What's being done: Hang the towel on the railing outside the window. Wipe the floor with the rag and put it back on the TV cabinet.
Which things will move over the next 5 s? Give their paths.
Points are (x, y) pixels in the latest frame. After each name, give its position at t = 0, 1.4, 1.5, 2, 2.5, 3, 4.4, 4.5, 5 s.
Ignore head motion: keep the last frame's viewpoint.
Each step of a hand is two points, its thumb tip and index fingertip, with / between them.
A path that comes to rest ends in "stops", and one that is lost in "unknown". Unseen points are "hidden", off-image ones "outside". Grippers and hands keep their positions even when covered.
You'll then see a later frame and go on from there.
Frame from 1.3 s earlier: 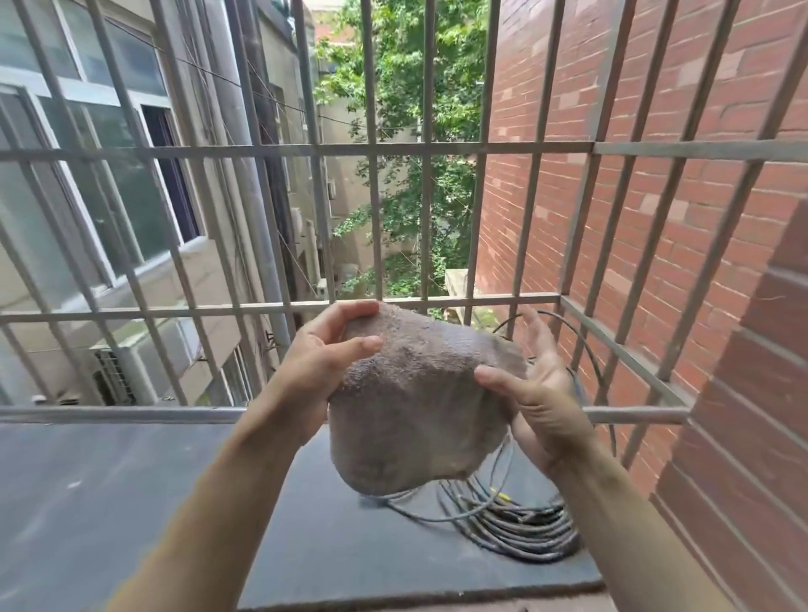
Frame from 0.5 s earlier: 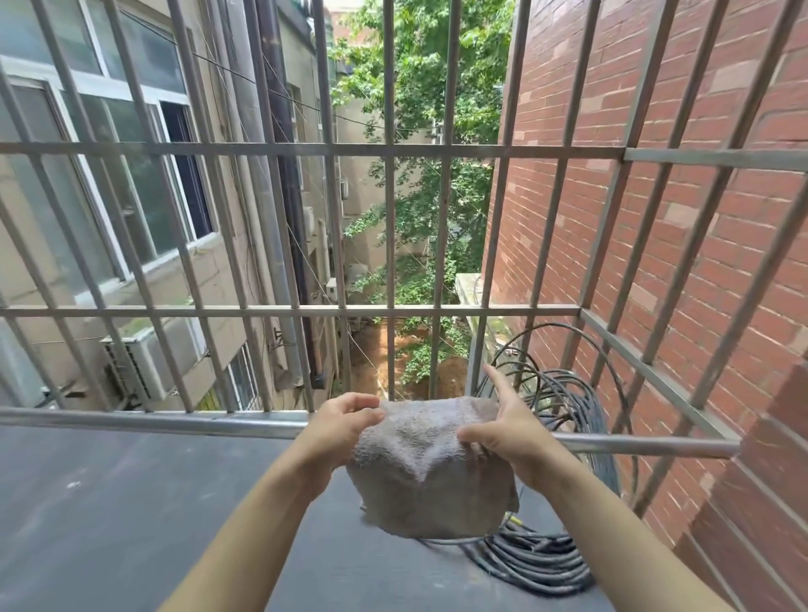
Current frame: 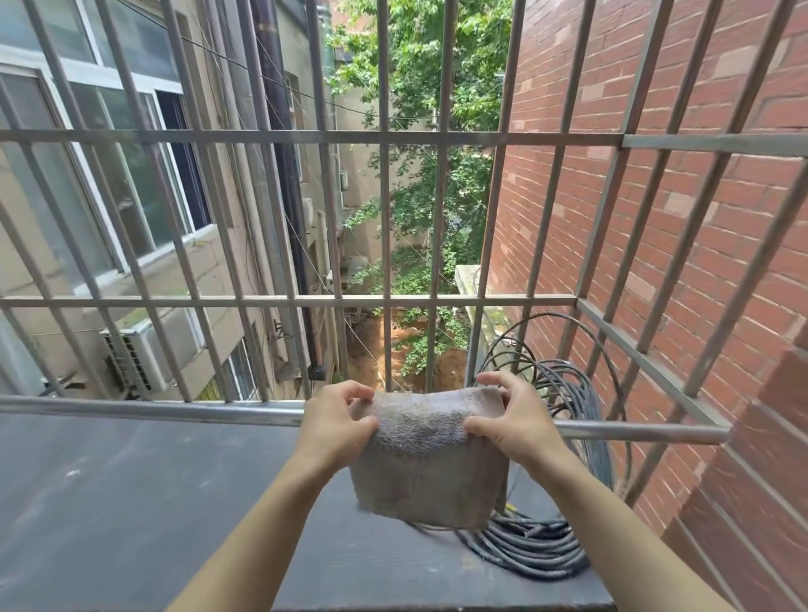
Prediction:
gray-brown towel: (429, 454) (420, 468) (419, 469) (409, 473) (422, 494) (422, 494) hidden hidden hidden
left hand: (372, 420)/(375, 395) (380, 423)/(395, 411) (381, 423)/(396, 409) (375, 411)/(376, 391) (357, 465)/(380, 456) outside unknown
right hand: (462, 427)/(474, 378) (439, 433)/(431, 406) (439, 431)/(433, 405) (423, 430)/(431, 393) (533, 470)/(489, 427) outside unknown

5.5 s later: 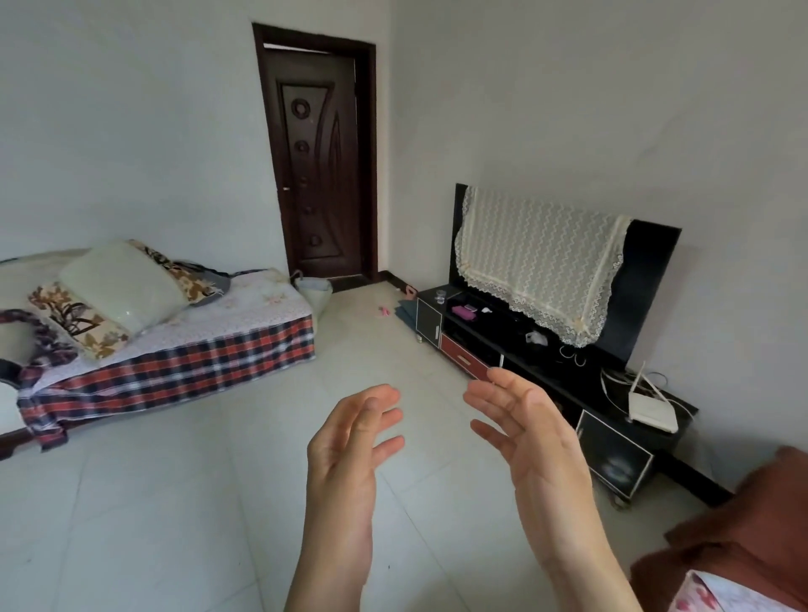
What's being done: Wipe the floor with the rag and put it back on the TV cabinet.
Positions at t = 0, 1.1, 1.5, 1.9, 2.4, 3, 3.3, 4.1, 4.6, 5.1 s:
left hand: (374, 404)/(399, 397) (430, 244)/(437, 245) (414, 202)/(419, 204) (432, 207)/(434, 210) (448, 202)/(453, 204) (452, 222)/(456, 223) (454, 247)/(457, 248) (459, 293)/(460, 294) (459, 306)/(463, 304) (455, 297)/(457, 295)
right hand: (529, 395)/(486, 374) (490, 232)/(481, 238) (468, 208)/(460, 207) (471, 209)/(466, 211) (490, 208)/(485, 208) (476, 217)/(476, 223) (472, 242)/(473, 250) (472, 301)/(472, 300) (467, 315)/(472, 315) (465, 304)/(467, 302)

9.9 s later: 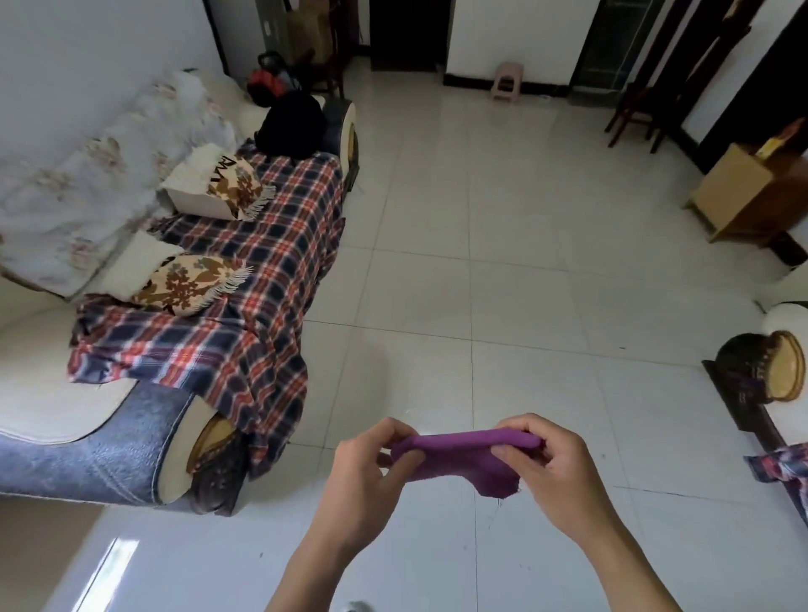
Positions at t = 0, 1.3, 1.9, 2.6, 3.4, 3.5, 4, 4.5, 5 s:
purple rag: (465, 457) (398, 428) (399, 456) (399, 462) (400, 473) (400, 472) (399, 457) (401, 442) (405, 425)
left hand: (413, 452)/(421, 454) (383, 429)/(384, 426) (388, 451)/(387, 450) (378, 475)/(382, 472) (395, 481)/(398, 463) (395, 481)/(398, 462) (396, 466)/(397, 448) (400, 449)/(400, 431) (403, 429)/(404, 413)
right hand: (500, 451)/(493, 444) (411, 434)/(409, 427) (412, 458)/(411, 453) (411, 478)/(408, 474) (399, 479)/(407, 463) (398, 479)/(407, 463) (399, 462)/(406, 447) (402, 448)/(408, 432) (406, 429)/(412, 415)

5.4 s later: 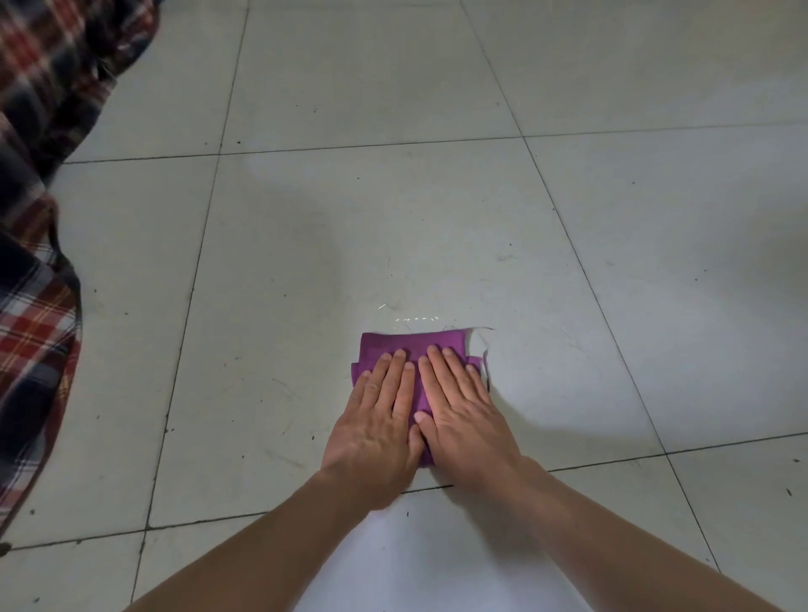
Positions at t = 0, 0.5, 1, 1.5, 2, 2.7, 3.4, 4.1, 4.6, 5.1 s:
purple rag: (417, 394) (409, 415) (412, 415) (412, 386) (416, 334) (416, 331) (402, 424) (396, 360) (405, 342) (417, 273)
left hand: (419, 416)/(406, 359) (406, 447)/(392, 394) (405, 442)/(395, 385) (407, 414)/(397, 362) (413, 351)/(404, 312) (413, 352)/(403, 312) (394, 453)/(380, 402) (395, 381)/(383, 335) (398, 364)/(393, 324) (414, 286)/(409, 260)
right hand: (424, 409)/(428, 363) (414, 431)/(419, 380) (416, 432)/(424, 379) (417, 401)/(421, 351) (421, 342)/(426, 305) (421, 343)/(426, 304) (410, 449)/(414, 398) (405, 372)/(408, 329) (410, 338)/(418, 316) (420, 285)/(427, 255)

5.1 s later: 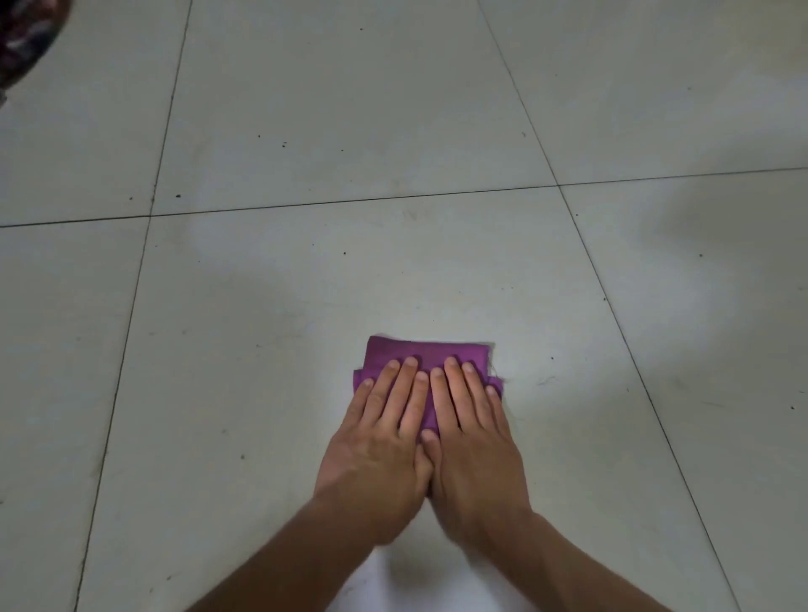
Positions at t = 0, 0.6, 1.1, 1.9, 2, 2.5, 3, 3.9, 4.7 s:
purple rag: (428, 408) (429, 364) (423, 521) outside outside (365, 479) (369, 391) (401, 539) outside
left hand: (425, 436)/(415, 382) (425, 400)/(424, 335) (418, 565)/(406, 487) outside outside/(366, 585) (356, 509)/(349, 443) (361, 412)/(352, 359) (405, 587)/(385, 491) outside/(510, 600)
right hand: (433, 429)/(441, 375) (433, 389)/(444, 344) (429, 549)/(437, 478) outside/(417, 602) outside/(399, 565) (369, 497)/(378, 432) (374, 405)/(381, 352) (410, 560)/(413, 486) outside/(539, 580)

